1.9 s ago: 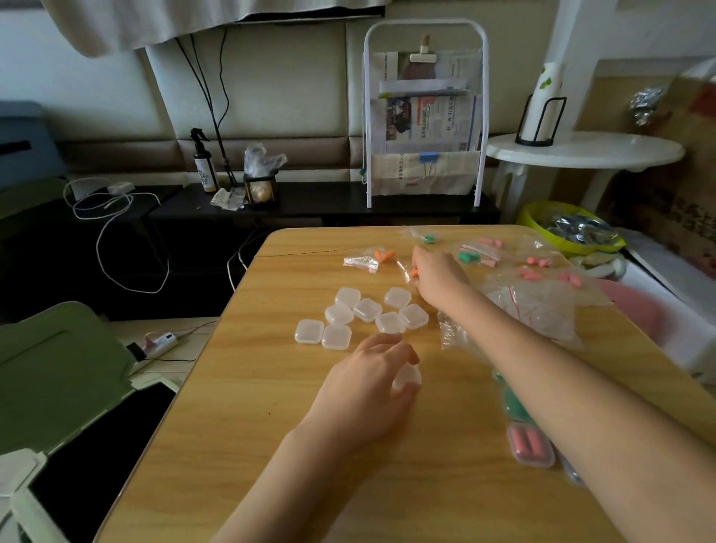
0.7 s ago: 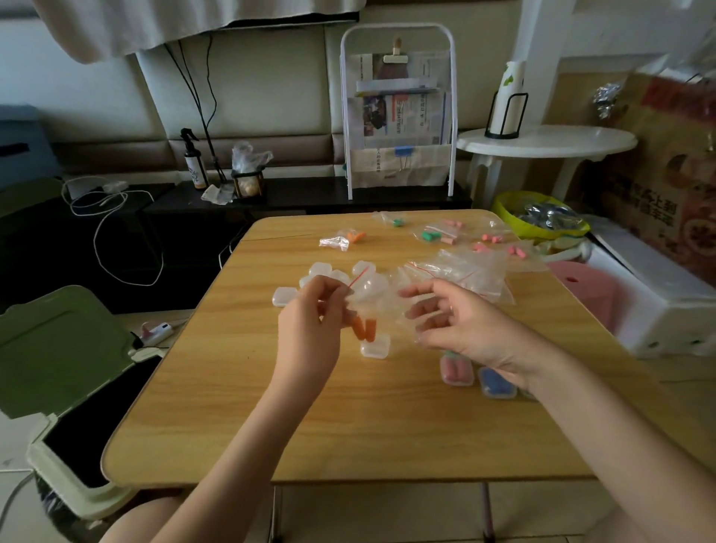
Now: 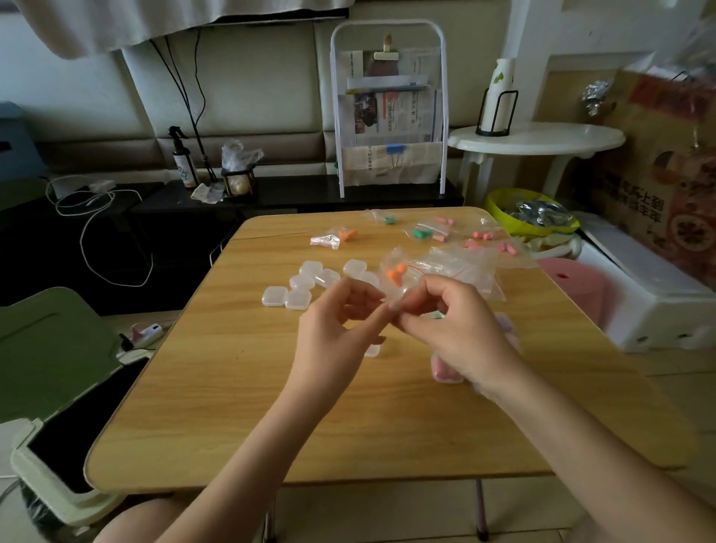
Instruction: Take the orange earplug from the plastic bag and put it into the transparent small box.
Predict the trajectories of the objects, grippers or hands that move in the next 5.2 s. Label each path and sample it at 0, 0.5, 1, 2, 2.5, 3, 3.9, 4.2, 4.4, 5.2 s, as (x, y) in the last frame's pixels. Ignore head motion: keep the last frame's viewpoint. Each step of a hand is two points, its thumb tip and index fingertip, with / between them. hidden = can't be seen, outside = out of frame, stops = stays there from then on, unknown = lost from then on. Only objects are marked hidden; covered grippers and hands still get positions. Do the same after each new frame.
clear zip bag: (397, 278) (395, 288) (395, 283) (385, 300) (392, 291) (386, 296) (374, 301) (378, 295) (373, 297) (395, 265)
orange earplug: (393, 275) hidden hidden (382, 321) (361, 291) (371, 299) (378, 306) (370, 305) (365, 307) (342, 318)
orange earplug: (401, 269) hidden hidden (388, 326) (366, 293) (375, 302) (384, 303) (374, 301) (369, 304) (347, 323)
left hand: (396, 305)/(384, 304) (376, 309)/(385, 320) (390, 306)/(381, 332) (365, 288)/(356, 315) (376, 285)/(374, 294) (360, 285)/(359, 289) (340, 301)/(341, 301) (333, 306)/(354, 293) (320, 303)/(344, 293) (353, 293)/(377, 285)
right hand: (386, 309)/(402, 312) (378, 304)/(394, 329) (389, 292)/(384, 321) (397, 314)/(390, 302) (384, 283)/(370, 262) (377, 306)/(366, 274) (373, 315)/(372, 312) (371, 313)/(370, 301) (357, 319)/(362, 303) (360, 314)/(353, 301)

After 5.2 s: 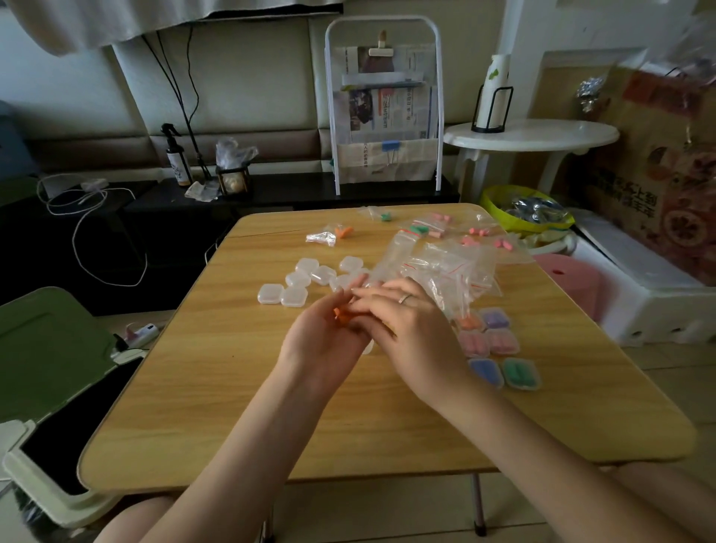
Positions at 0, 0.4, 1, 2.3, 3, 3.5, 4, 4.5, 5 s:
clear zip bag: (392, 261) (389, 294) (389, 278) stops
orange earplug: (343, 319) (344, 325) hidden hidden hidden hidden hidden hidden (334, 334)
small transparent box: (366, 345) (366, 345) (366, 345) (375, 304) (371, 299) (367, 301) (366, 306) (383, 295) (345, 300)
left hand: (350, 289)/(373, 281) (348, 298)/(369, 288) (376, 350)/(352, 300) (387, 323)/(374, 275) (372, 303)/(385, 315) (369, 308)/(377, 304) (378, 323)/(364, 279) (356, 289)/(373, 299) (339, 296)/(362, 306)
right hand: (357, 310)/(350, 297) (400, 294)/(383, 283) (433, 265)/(435, 284) (367, 300)/(371, 272) (365, 312)/(352, 272) (372, 312)/(345, 278) (366, 302)/(358, 270) (404, 278)/(384, 263) (350, 326)/(349, 313)

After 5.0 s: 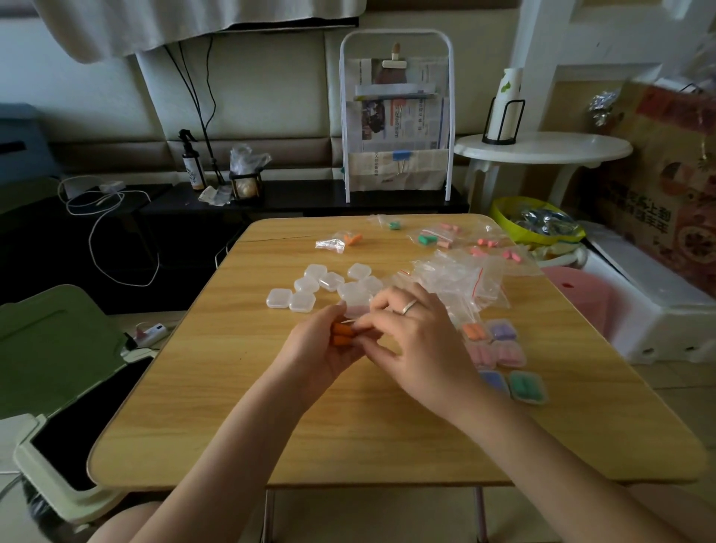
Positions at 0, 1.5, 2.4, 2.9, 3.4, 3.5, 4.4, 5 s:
orange earplug: (342, 329) (361, 321) (358, 322) (356, 322) (355, 334) (356, 331) (367, 330) (375, 327)
orange earplug: (341, 340) (329, 343) (336, 360) (373, 307) (382, 306) (384, 306) (401, 303) (385, 327)
small transparent box: (354, 307) (344, 308) (336, 317) (348, 308) (358, 312) (358, 312) (374, 317) (381, 316)
left hand: (347, 303)/(370, 314) (331, 292)/(357, 306) (360, 314)/(364, 329) (353, 306)/(362, 319) (357, 309)/(379, 313) (358, 309)/(380, 314) (369, 317)/(367, 320) (377, 313)/(380, 314)
right hand: (357, 333)/(356, 320) (357, 337)/(358, 319) (339, 357)/(336, 345) (374, 309)/(363, 296) (363, 331)/(359, 324) (364, 328)/(361, 321) (400, 296)/(403, 297) (386, 316)/(389, 305)

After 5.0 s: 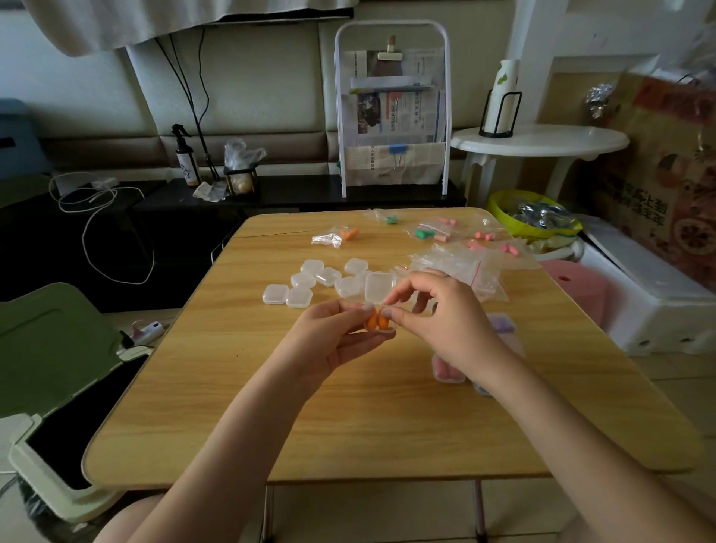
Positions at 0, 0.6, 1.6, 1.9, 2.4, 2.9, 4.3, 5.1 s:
orange earplug: (373, 321) (375, 312) hidden hidden (441, 329) hidden hidden (407, 324)
orange earplug: (383, 321) (385, 312) hidden hidden (451, 330) hidden hidden (417, 325)
small transparent box: (378, 310) (380, 308) (378, 301) (389, 315) (446, 329) (422, 317) (413, 320) (412, 324)
left hand: (374, 307)/(377, 308) (355, 294)/(373, 308) (376, 297)/(383, 296) (394, 317)/(385, 299) (449, 353)/(435, 316) (397, 321)/(394, 301) (410, 289)/(414, 268) (378, 275)/(374, 261)
right hand: (383, 310)/(386, 300) (395, 279)/(374, 283) (368, 304)/(366, 294) (384, 318)/(382, 308) (442, 341)/(445, 321) (410, 317)/(417, 308) (404, 319)/(407, 321) (439, 278)/(436, 277)

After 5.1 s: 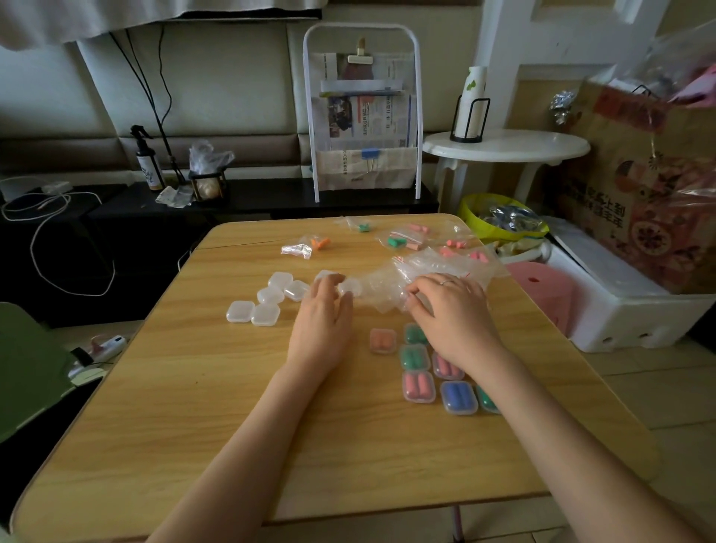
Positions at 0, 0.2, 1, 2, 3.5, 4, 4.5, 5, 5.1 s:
clear zip bag: (303, 247) (303, 247) (301, 245) (352, 307) (360, 329) (353, 317) (350, 318) (358, 319) (357, 321)
pair of orange earplugs: (320, 243) (320, 243) hidden hidden (357, 345) (355, 341) (349, 336) hidden hidden
left hand: (347, 290)/(344, 275) (308, 296)/(304, 277) (263, 277)/(262, 262) (353, 325)/(332, 286) (349, 301)/(358, 313) (351, 291)/(359, 309) (338, 294)/(343, 311) (350, 307)/(343, 336) (341, 306)/(337, 331)
right hand: (409, 293)/(406, 291) (382, 298)/(382, 302) (301, 261)/(299, 258) (356, 304)/(352, 312) (358, 304)/(365, 330) (351, 305)/(362, 326) (351, 304)/(354, 327) (358, 314)/(370, 329) (360, 317)/(375, 326)

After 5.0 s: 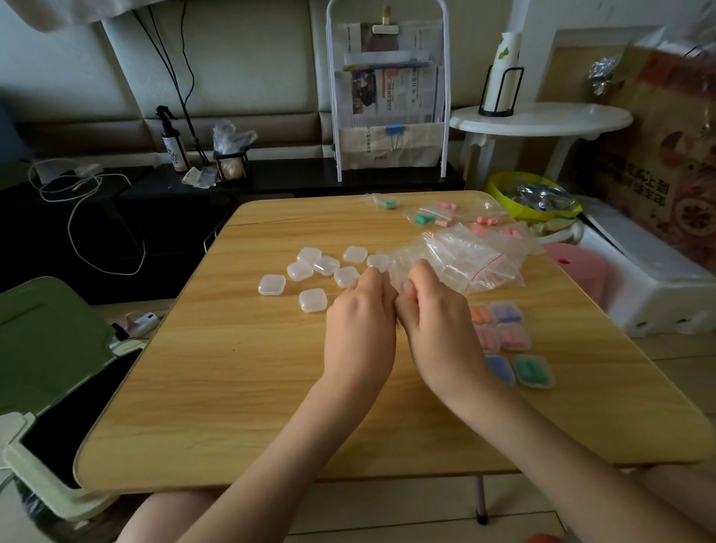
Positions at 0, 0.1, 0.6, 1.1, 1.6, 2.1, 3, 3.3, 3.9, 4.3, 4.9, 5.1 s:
clear zip bag: (397, 289) (396, 291) (396, 282) (397, 273) (385, 287) (393, 281) (377, 293) (389, 291) (375, 285) (378, 282) (398, 265) (406, 268)
pair of orange earplugs: hidden hidden hidden (371, 277) (365, 293) (384, 283) (365, 297) (383, 293) (373, 297) (380, 291) (458, 283) hidden
left hand: (388, 277)/(381, 307) (377, 277)/(375, 302) (401, 278)/(393, 301) (335, 258)/(346, 255) (370, 276)/(353, 269) (371, 286)/(361, 269) (360, 298)/(370, 302) (364, 293)/(370, 298) (342, 282)/(348, 289) (350, 287)/(359, 289) (364, 282)/(370, 280) (381, 277)/(381, 280)
right hand: (396, 284)/(409, 299) (397, 288)/(414, 296) (388, 302)/(363, 294) (398, 277)/(376, 262) (388, 293)/(370, 263) (385, 297)/(381, 272) (377, 304)/(353, 283) (377, 301)/(371, 281) (370, 300)/(373, 287) (377, 297)/(383, 304) (457, 265)/(434, 269) (439, 256)/(427, 275)

